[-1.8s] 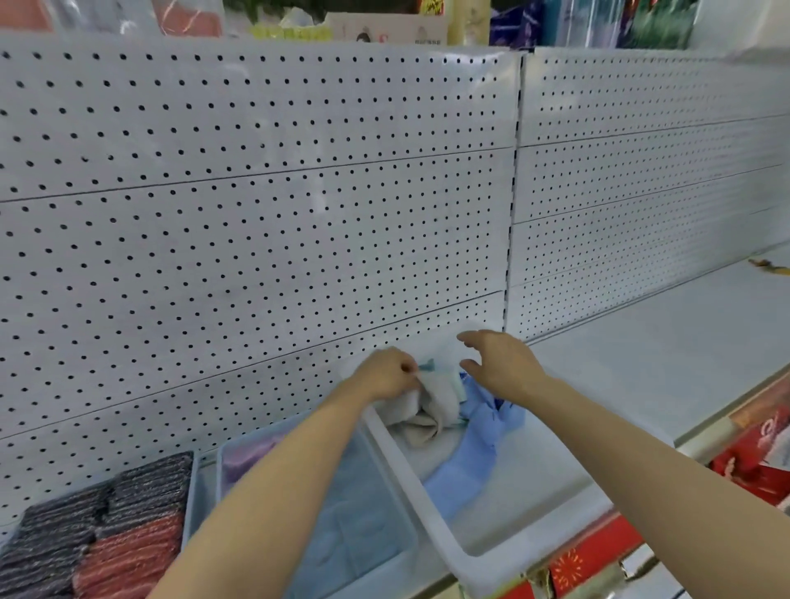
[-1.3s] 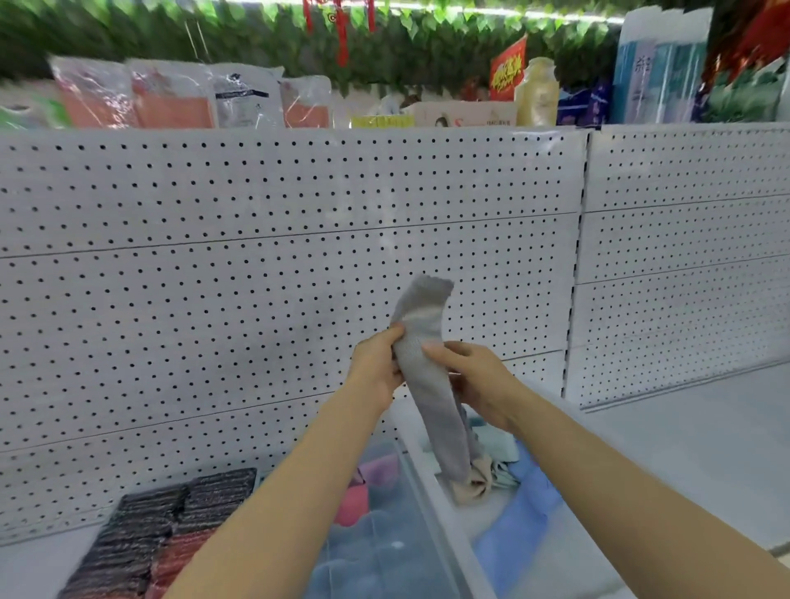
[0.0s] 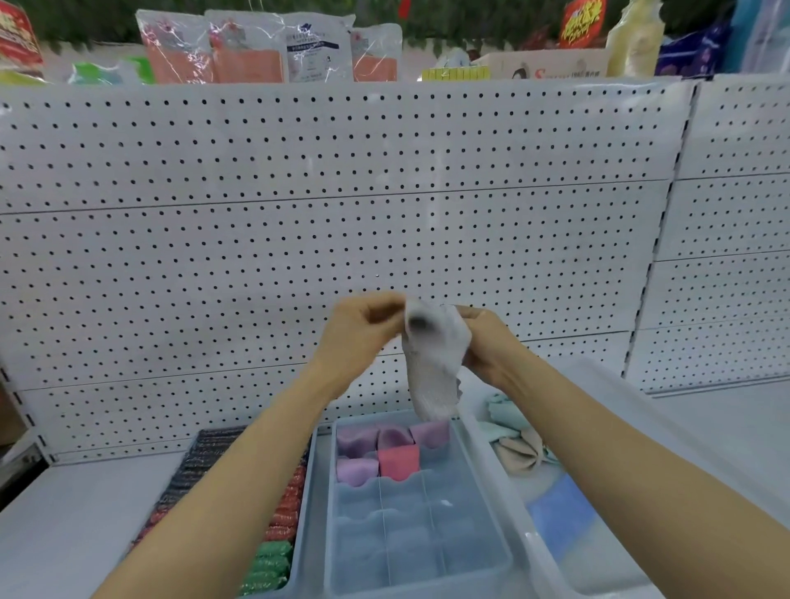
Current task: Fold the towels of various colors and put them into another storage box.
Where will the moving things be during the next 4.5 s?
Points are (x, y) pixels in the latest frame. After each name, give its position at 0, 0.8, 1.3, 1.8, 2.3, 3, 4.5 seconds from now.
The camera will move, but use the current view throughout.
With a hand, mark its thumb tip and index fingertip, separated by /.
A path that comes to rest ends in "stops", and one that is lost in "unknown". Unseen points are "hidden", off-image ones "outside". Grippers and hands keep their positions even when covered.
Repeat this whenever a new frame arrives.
gray towel: (434, 358) (422, 353) (430, 342) (417, 332) (424, 345) (418, 406) (415, 456)
left hand: (412, 314)/(425, 304) (366, 326)/(396, 286) (413, 293)/(420, 296) (408, 282)/(405, 284) (411, 334)/(398, 290) (415, 418)/(409, 410) (397, 473)/(397, 452)
right hand: (435, 324)/(424, 320) (419, 318)/(408, 307) (421, 307)/(418, 296) (410, 332)/(411, 318) (422, 331)/(439, 297) (426, 423)/(427, 411) (426, 457)/(420, 458)

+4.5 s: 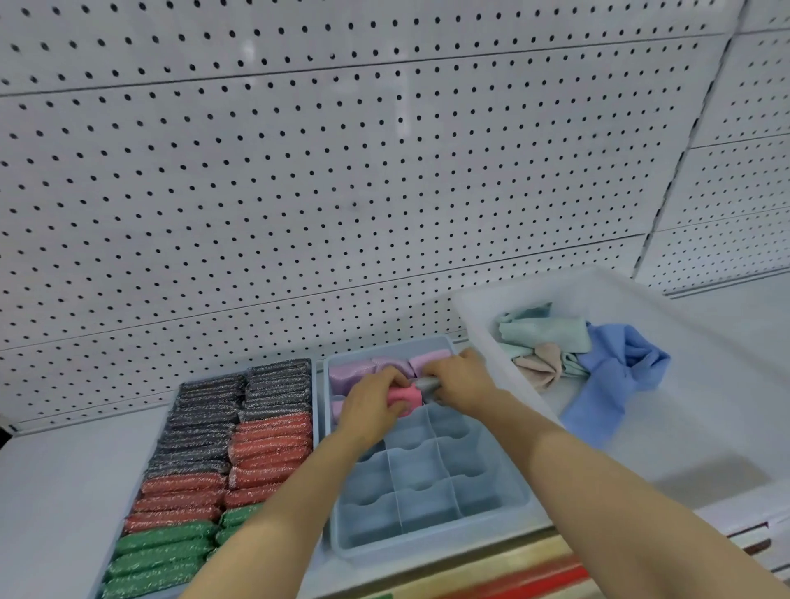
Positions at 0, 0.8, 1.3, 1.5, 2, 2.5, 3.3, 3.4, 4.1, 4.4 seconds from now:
gray towel: (427, 387) (427, 388) (444, 389) stops
beige towel: (539, 366) (539, 366) (539, 366) (539, 366) (555, 350) (574, 332) (450, 327) (434, 336) (377, 369) (357, 403)
left hand: (409, 405)/(407, 385) (417, 388)/(413, 393) (479, 325)/(470, 317) (532, 344)/(523, 337) (554, 369)/(536, 358) (571, 295)/(577, 295) (441, 337)/(441, 282) (430, 352)/(419, 293) (366, 366)/(365, 364) (350, 401)/(343, 381)
right hand: (440, 387)/(433, 388) (439, 390)/(433, 383) (519, 324)/(518, 302) (584, 321)/(580, 300) (639, 316)/(625, 301) (601, 335)/(595, 285) (450, 323)/(456, 293) (435, 330)/(455, 261) (381, 379)/(383, 361) (358, 412)/(368, 399)

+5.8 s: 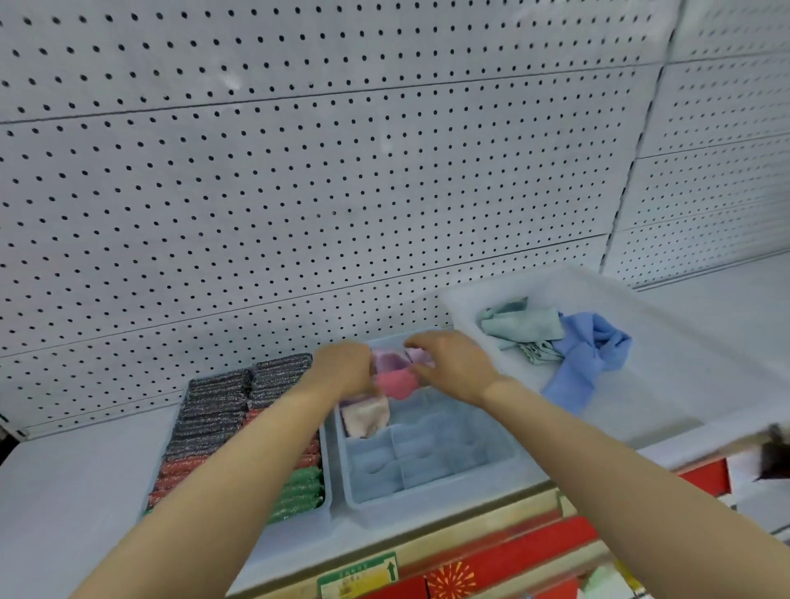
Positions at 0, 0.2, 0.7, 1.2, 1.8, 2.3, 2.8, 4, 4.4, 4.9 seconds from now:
mint green towel: (525, 325) (525, 325) (525, 325) (545, 299) (512, 267) (475, 317) (440, 337) (402, 407) (416, 405) (416, 405)
left hand: (379, 387)/(367, 374) (439, 333)/(430, 309) (540, 303)/(550, 286) (550, 283)/(553, 281) (514, 258)/(488, 218) (473, 333)/(459, 281) (417, 328)/(420, 320) (394, 410)/(393, 388) (413, 388)/(405, 381) (495, 317)/(487, 301)
right hand: (410, 362)/(406, 345) (483, 325)/(484, 298) (586, 274)/(586, 246) (572, 280)/(575, 253) (511, 257)/(514, 259) (475, 315)/(470, 272) (436, 340)/(448, 326) (407, 412)/(396, 402) (411, 375)/(413, 369) (515, 303)/(513, 272)

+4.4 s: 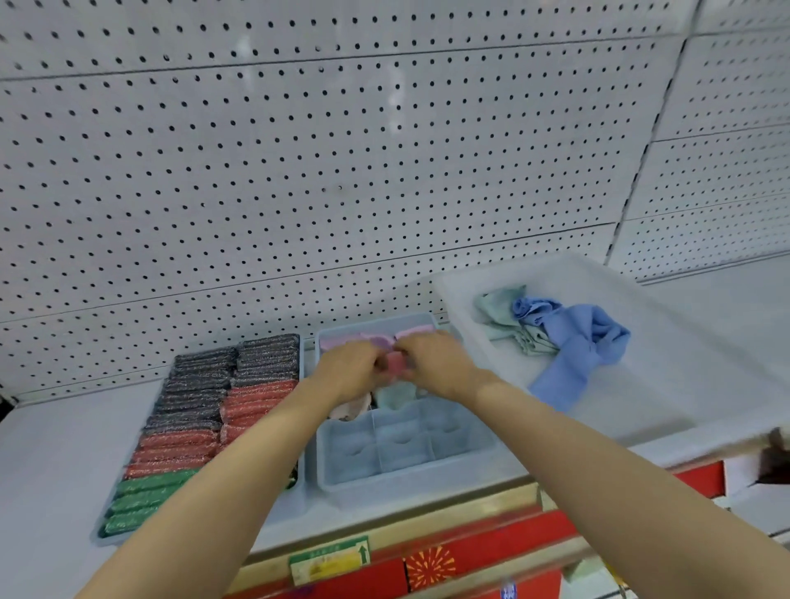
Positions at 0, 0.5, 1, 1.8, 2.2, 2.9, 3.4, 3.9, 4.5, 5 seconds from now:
mint green towel: (499, 306) (499, 306) (500, 309) (489, 234) (456, 184) (432, 256) (461, 265) (479, 268) (443, 232) (444, 236)
left hand: (396, 374)/(390, 366) (485, 304)/(479, 288) (477, 352)/(477, 331) (491, 180)/(511, 169) (447, 111)/(447, 107) (397, 144)/(381, 153) (447, 111)/(433, 129) (458, 129)/(452, 139) (455, 137)/(455, 136) (395, 90)/(403, 86)
right hand: (395, 360)/(397, 354) (506, 290)/(506, 259) (556, 270)/(553, 242) (486, 234)/(480, 204) (404, 172)/(481, 77) (453, 151)/(474, 187) (463, 155)/(478, 182) (480, 133)/(493, 183) (462, 194)/(426, 126) (438, 255)/(425, 237)

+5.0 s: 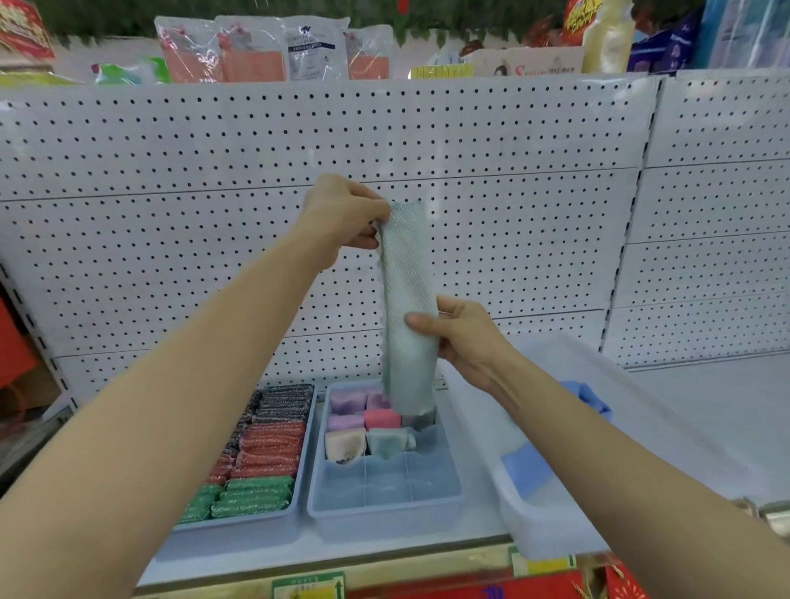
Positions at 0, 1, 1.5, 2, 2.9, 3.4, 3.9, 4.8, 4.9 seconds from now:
mint green towel: (409, 309) (392, 339) (399, 340) (399, 361) (407, 420) (413, 434) (414, 433) (420, 435) (421, 436)
left hand: (383, 216)/(389, 214) (389, 311)/(390, 306) (395, 326)/(383, 289) (396, 368)/(392, 340) (406, 441)/(401, 412) (398, 447)/(401, 433) (415, 437)/(410, 432) (506, 365)/(505, 360) (506, 375)/(509, 376)
right hand: (408, 322)/(403, 309) (397, 323)/(412, 303) (400, 326)/(413, 307) (403, 369)/(402, 336) (417, 429)/(413, 420) (431, 432)/(422, 425) (423, 433)/(414, 427) (566, 361)/(569, 340) (579, 357)/(580, 338)

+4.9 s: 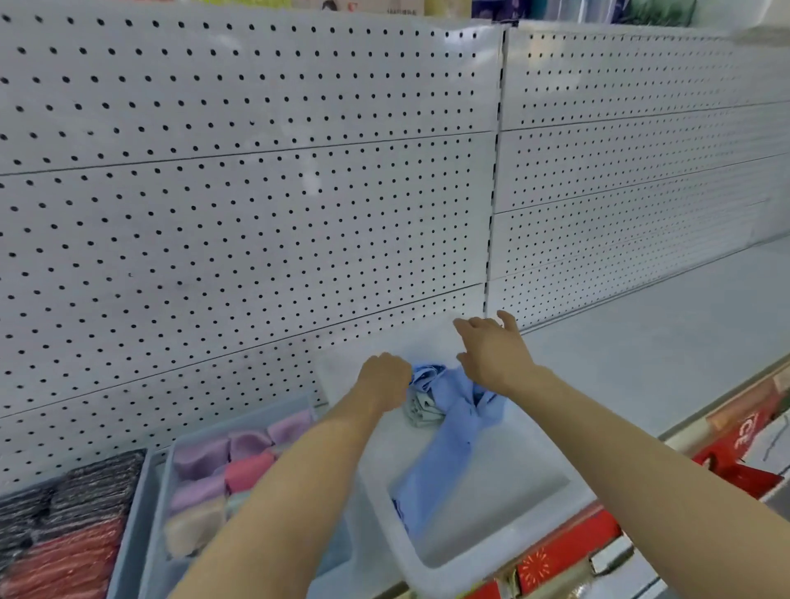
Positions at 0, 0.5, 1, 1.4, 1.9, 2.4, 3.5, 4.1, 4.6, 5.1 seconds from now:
mint green towel: (422, 409) (427, 416) (406, 326) (286, 356) (205, 416) (167, 474) (177, 588) stops
blue towel: (446, 453) (446, 453) (446, 453) (446, 453) (446, 453) (446, 453) (446, 453) (446, 453) (464, 438) (444, 410)
left hand: (393, 379)/(398, 377) (414, 400)/(416, 404) (398, 291)/(403, 293) (286, 294)/(282, 275) (220, 424)/(224, 361) (203, 447)/(193, 445) (187, 576)/(188, 546) (335, 428)/(327, 404) (435, 477)/(423, 457) (437, 389)/(420, 380)
right hand: (462, 350)/(461, 327) (473, 343)/(468, 322) (407, 325)/(410, 323) (300, 342)/(300, 334) (244, 401)/(245, 341) (202, 469)/(203, 429) (212, 581)/(190, 556) (393, 389)/(398, 352) (514, 358)/(516, 324) (503, 392)/(474, 348)

